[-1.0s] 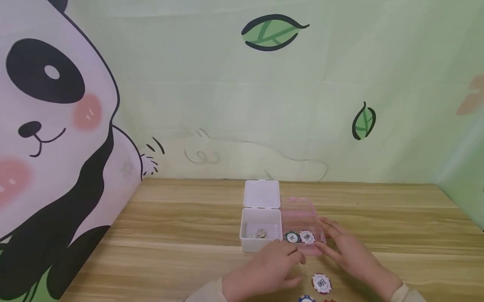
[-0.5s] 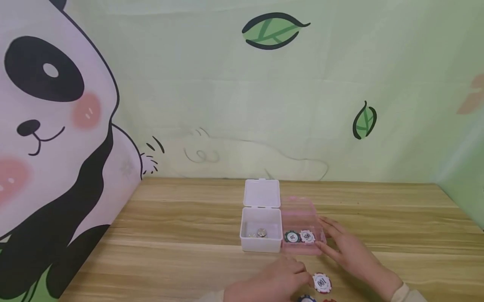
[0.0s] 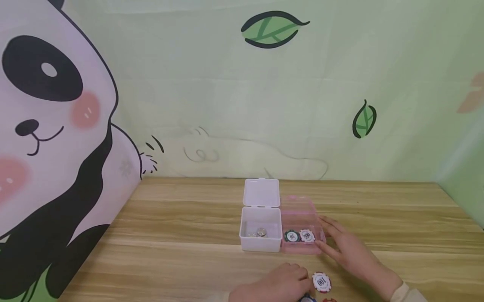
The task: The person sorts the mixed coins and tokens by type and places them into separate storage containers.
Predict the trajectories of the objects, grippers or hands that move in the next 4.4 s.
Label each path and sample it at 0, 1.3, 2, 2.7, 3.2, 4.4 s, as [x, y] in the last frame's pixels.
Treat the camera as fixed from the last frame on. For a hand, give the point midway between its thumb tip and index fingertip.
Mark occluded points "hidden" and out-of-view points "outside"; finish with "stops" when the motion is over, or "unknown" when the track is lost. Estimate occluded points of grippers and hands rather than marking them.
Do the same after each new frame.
blue poker chip: [307, 299] [307, 299] [302, 279] [297, 247] [295, 233] [296, 235]
left hand: [300, 287] [300, 286] [296, 269] [290, 239] [289, 227] [290, 223]

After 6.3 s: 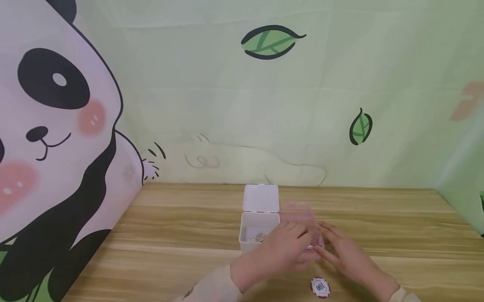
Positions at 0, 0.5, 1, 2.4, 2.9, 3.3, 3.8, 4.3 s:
left hand: [305, 243] [312, 270] [316, 277] unknown

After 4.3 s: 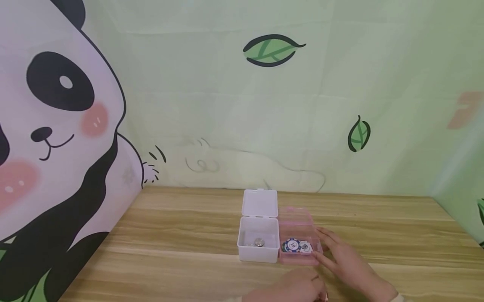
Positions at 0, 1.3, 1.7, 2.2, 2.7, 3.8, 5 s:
red poker chip: [325, 297] [296, 257] [294, 241] [296, 239] [298, 240] [296, 244] [295, 243]
left hand: [313, 289] [290, 249] [287, 235] [290, 232] [291, 233] [290, 228] [295, 242]

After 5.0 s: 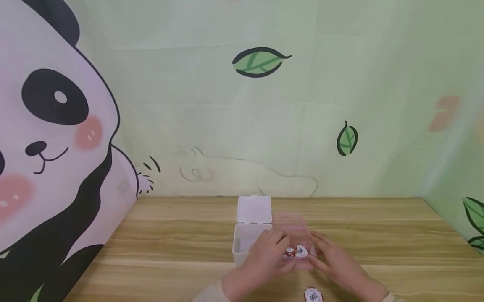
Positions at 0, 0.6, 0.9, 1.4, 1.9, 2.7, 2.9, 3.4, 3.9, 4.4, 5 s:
white 100 poker chip with purple edge: [313, 295] [313, 295] [313, 295] [314, 297] [313, 297] [312, 296] [312, 297] [309, 292] [302, 281] [295, 265] [291, 245]
left hand: [289, 246] [301, 268] [306, 279] [304, 284] [305, 285] [305, 285] [305, 286] [303, 281] [297, 270] [289, 256] [284, 239]

